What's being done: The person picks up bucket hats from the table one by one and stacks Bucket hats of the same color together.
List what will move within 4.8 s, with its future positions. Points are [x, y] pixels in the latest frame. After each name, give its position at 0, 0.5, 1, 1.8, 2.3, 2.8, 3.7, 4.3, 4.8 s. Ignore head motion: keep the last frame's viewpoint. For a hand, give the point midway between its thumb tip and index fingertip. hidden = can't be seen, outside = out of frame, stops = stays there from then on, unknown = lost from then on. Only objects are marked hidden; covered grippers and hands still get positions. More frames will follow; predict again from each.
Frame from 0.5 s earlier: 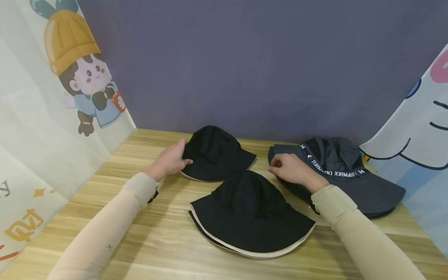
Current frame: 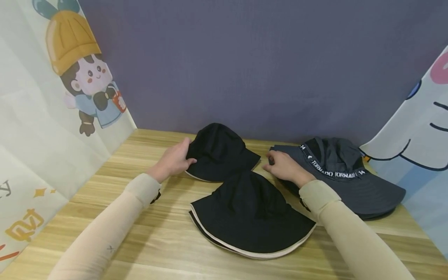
black bucket hat with beige lining: [220, 152] [226, 150] [231, 148] [233, 145] [236, 140] [237, 135] [244, 148] [251, 163] [251, 178]
left hand: [195, 151] [200, 151] [204, 151] [204, 147] [207, 141] [206, 136] [210, 141] [216, 152] [217, 162]
right hand: [267, 160] [264, 156] [261, 151] [262, 149] [268, 143] [272, 139] [283, 149] [288, 159] [289, 172]

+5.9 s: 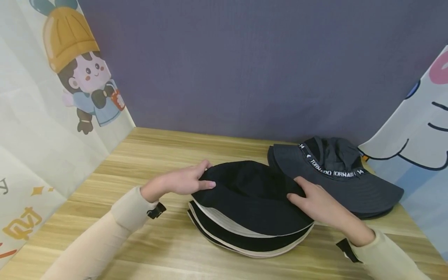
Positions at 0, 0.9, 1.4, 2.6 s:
black bucket hat with beige lining: [251, 198] [250, 207] [248, 207] hidden
left hand: [215, 181] [215, 194] [218, 197] unknown
right hand: [290, 191] [287, 206] [288, 206] unknown

